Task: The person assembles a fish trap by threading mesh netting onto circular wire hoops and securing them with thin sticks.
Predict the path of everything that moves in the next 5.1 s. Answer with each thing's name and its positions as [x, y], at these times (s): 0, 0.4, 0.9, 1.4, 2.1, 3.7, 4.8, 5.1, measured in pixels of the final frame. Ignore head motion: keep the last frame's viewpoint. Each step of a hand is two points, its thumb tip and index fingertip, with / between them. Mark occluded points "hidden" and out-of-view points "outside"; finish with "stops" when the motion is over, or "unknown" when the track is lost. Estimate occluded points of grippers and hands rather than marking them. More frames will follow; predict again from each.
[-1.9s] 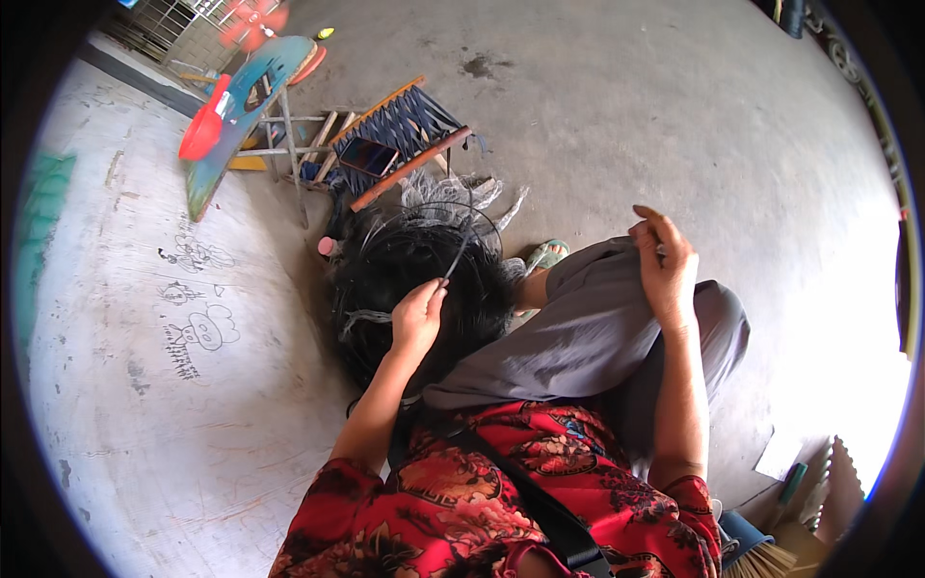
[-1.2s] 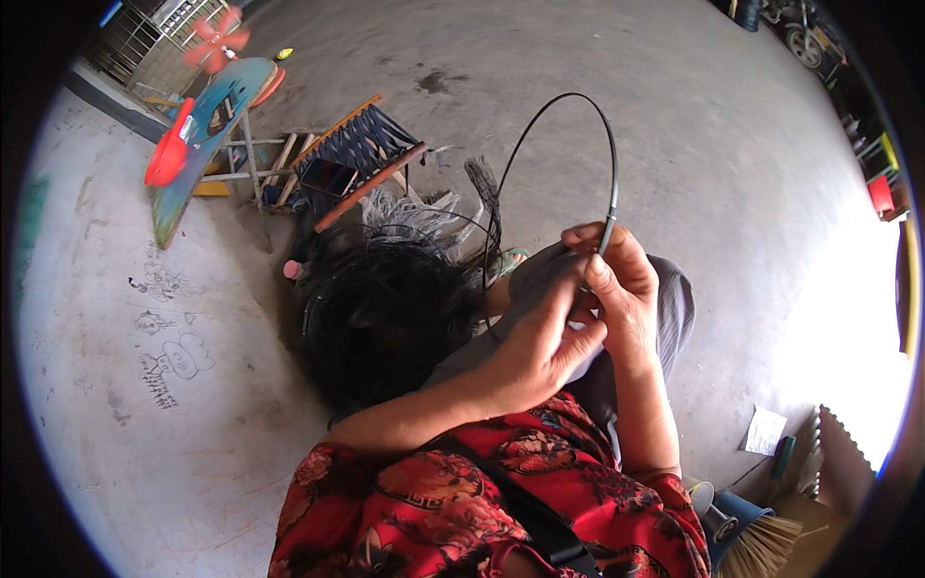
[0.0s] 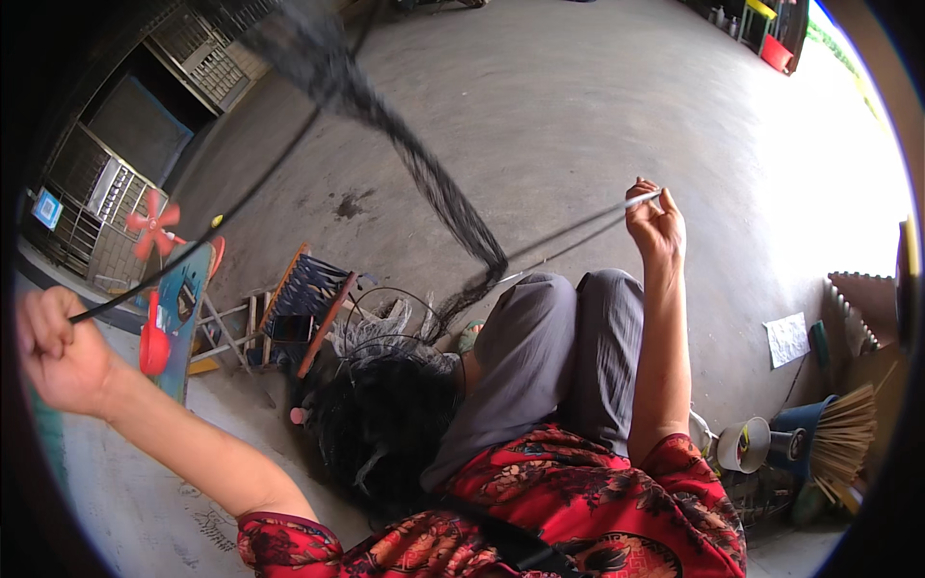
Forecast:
black wire hoops with mesh netting: [441, 195] [554, 239] [624, 121] [615, 205] [485, 233] [604, 112] [523, 273] [522, 287]
left hand: [32, 299]/[31, 281] [218, 238]/[219, 224] [200, 226]/[203, 186] [296, 218]/[306, 198] [345, 203]/[362, 185] [169, 90]/[182, 70] [512, 299]/[520, 284] [512, 312]/[519, 297]
right hand: [659, 186]/[646, 174] [754, 224]/[747, 213] [816, 200]/[813, 181] [777, 198]/[770, 181] [528, 341]/[513, 333] [702, 301]/[696, 290] [522, 310]/[527, 289] [519, 319]/[524, 301]

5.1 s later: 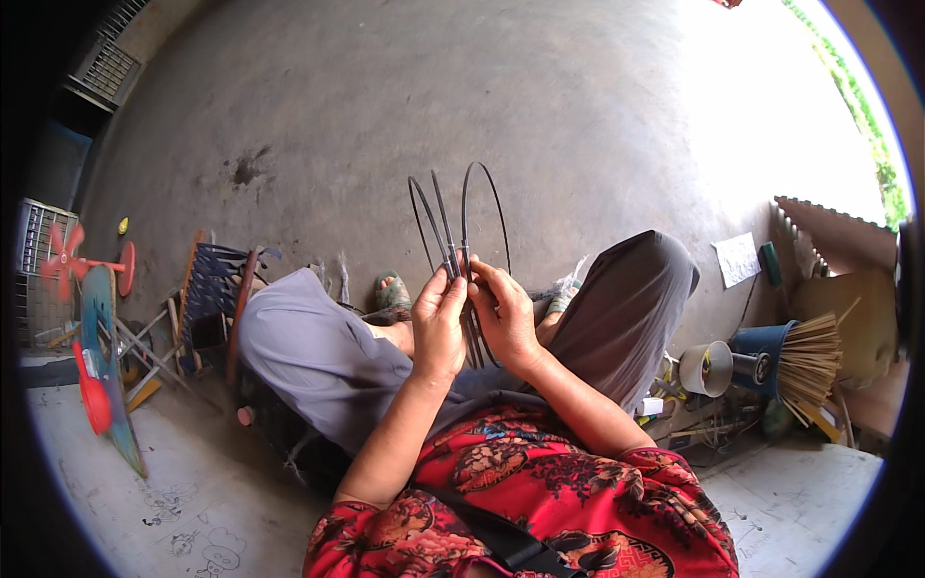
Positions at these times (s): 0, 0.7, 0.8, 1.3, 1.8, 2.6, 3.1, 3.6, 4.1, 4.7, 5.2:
black wire hoops with mesh netting: [457, 243] [462, 253] [462, 253] [467, 246] [453, 158] [565, 116] [598, 105] [463, 158] [569, 95] [575, 86] [530, 88]
left hand: [449, 280]/[454, 257] [461, 301]/[478, 293] [457, 298]/[475, 292] [470, 329]/[486, 322] [459, 313]/[457, 301] [357, 197]/[373, 210] [336, 144]/[339, 150] [521, 187]/[525, 179] outside [589, 180]/[597, 171] [343, 47]/[330, 26]
right hand: [459, 286]/[462, 260] [454, 259]/[443, 275] [453, 263]/[443, 281] [472, 241]/[450, 249] [476, 277]/[465, 257] [734, 192]/[690, 185] [746, 197]/[705, 199] [515, 153]/[502, 175] [460, 257]/[468, 247] [575, 176]/[568, 172] [549, 178]/[528, 197]

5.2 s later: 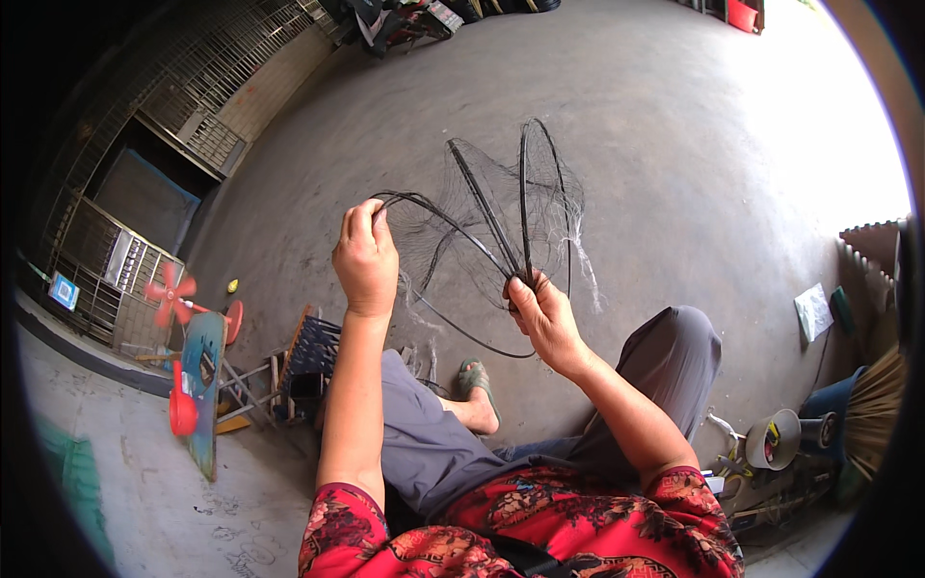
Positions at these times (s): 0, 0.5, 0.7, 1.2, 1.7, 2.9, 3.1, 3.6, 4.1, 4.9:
black wire hoops with mesh netting: [484, 224] [451, 233] [446, 223] [437, 219] [465, 208] [491, 216] [486, 211] [456, 241] [436, 269] [444, 303]
left hand: [377, 215]/[366, 206] [374, 341]/[367, 326] [347, 329]/[334, 320] [342, 268]/[349, 265] [483, 308]/[494, 322] [455, 297]/[461, 294] [456, 290]/[463, 286] [502, 353]/[497, 343] [448, 321]/[449, 326] [483, 391]/[469, 367]
right hand: [501, 282]/[496, 295] [536, 255]/[529, 275] [589, 230]/[569, 253] [587, 215]/[571, 238] [498, 266]/[497, 262] [494, 266]/[496, 258] [487, 267]/[493, 259] [557, 227]/[533, 237] [523, 242]/[500, 247] [449, 319]/[445, 326]

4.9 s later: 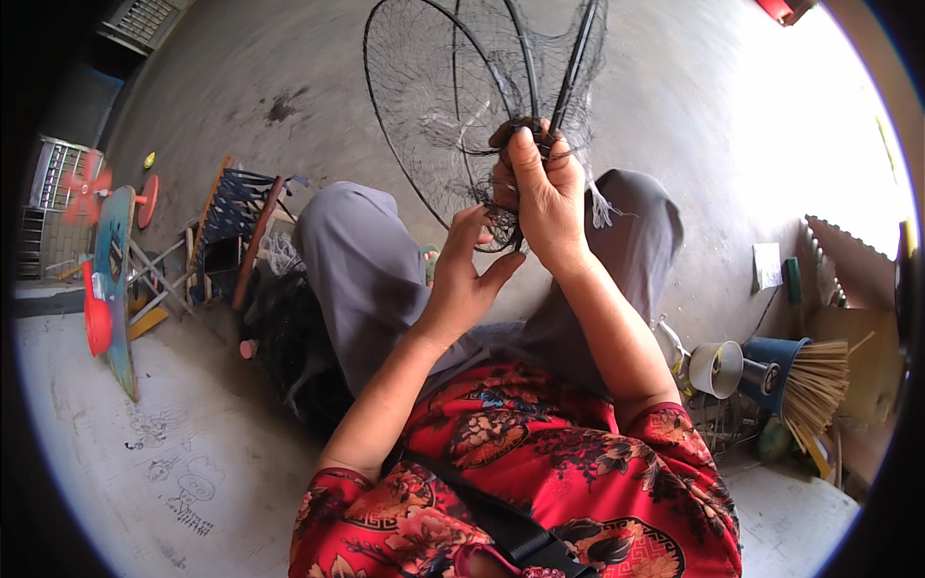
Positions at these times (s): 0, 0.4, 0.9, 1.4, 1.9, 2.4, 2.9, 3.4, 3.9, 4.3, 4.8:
black wire hoops with mesh netting: [484, 108] [529, 100] [482, 147] [587, 145] [545, 153] [553, 140] [549, 138] [551, 120] [540, 127] [522, 120] [525, 114]
left hand: [506, 250]/[491, 212] [540, 274]/[530, 262] [506, 294]/[508, 276] [537, 290]/[534, 284] [555, 338]/[569, 325] [574, 255]/[592, 241] [563, 263]/[583, 248] [569, 194]/[568, 187] [545, 211]/[545, 230] [527, 210]/[526, 228] [523, 203]/[530, 231]
right hand: [508, 128]/[488, 139] [511, 142]/[501, 170] [582, 214]/[544, 188] [633, 192]/[629, 201] [567, 294]/[584, 242] [607, 267]/[618, 254] [594, 284]/[599, 258] [611, 206]/[615, 201] [577, 243]/[577, 235] [569, 234]/[568, 223] [563, 238]/[558, 240]

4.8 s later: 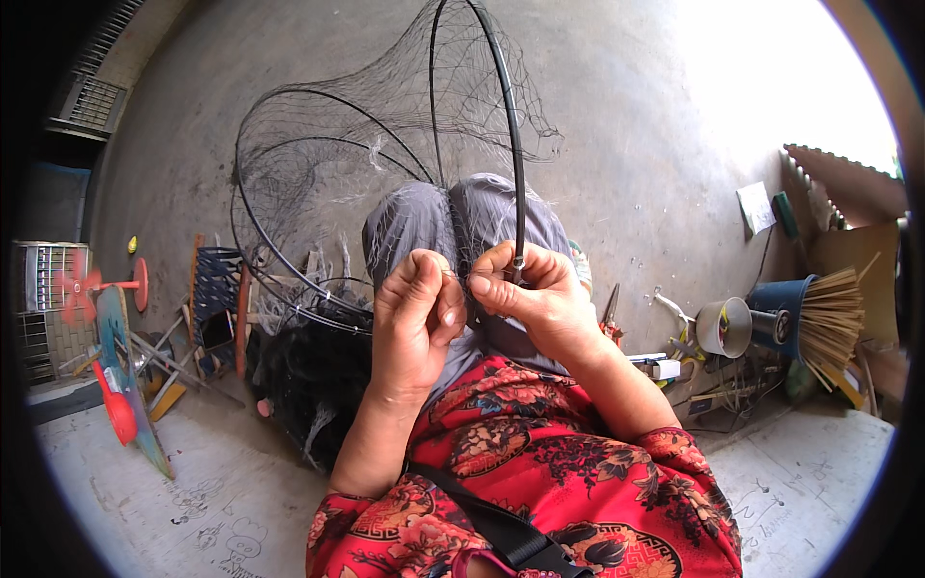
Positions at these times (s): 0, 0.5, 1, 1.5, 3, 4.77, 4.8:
black wire hoops with mesh netting: [387, 162] [386, 162] [387, 161] [394, 166] [427, 182] [372, 157] [366, 159]
left hand: [411, 258]/[427, 284] [433, 279]/[443, 285] [410, 277]/[431, 288] [393, 279]/[405, 288] [332, 284]/[334, 292] [392, 246]/[410, 259] [394, 248]/[414, 258]
right hand: [462, 283]/[462, 283] [467, 271]/[466, 273] [538, 265]/[542, 226] [768, 265]/[781, 261] [778, 318]/[786, 319] [639, 233]/[602, 259] [611, 251]/[591, 282]

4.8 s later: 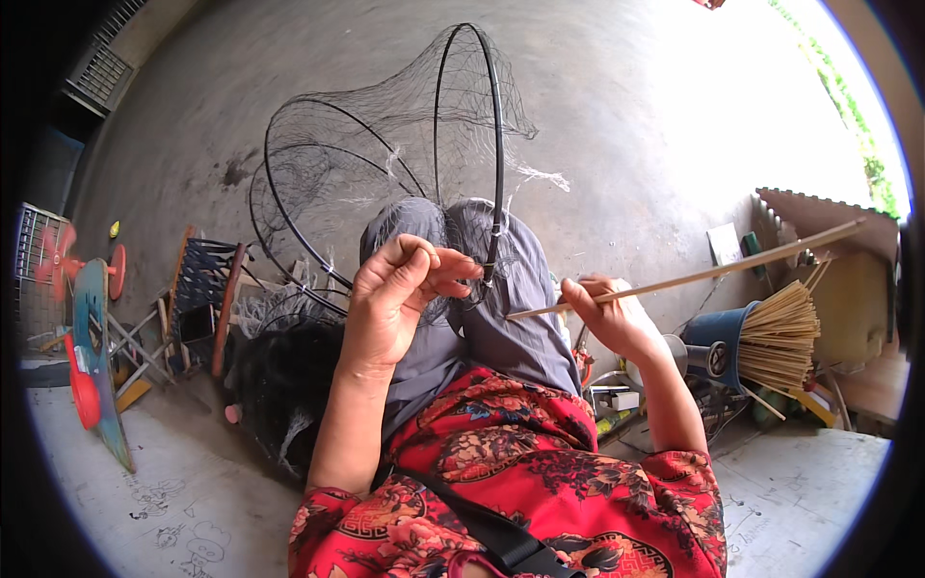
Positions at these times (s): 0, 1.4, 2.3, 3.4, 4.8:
thin bamboo stick: [687, 277] [559, 335] [515, 332] [568, 255] [623, 271]
left hand: [405, 252]/[421, 262] [423, 269]/[434, 250] [414, 132]/[430, 130] [430, 257]/[435, 249] [415, 256]/[425, 248]
right hand: [585, 268]/[567, 296] [515, 312]/[484, 293] [486, 333]/[487, 327] [529, 264]/[521, 213] [549, 269]/[522, 230]

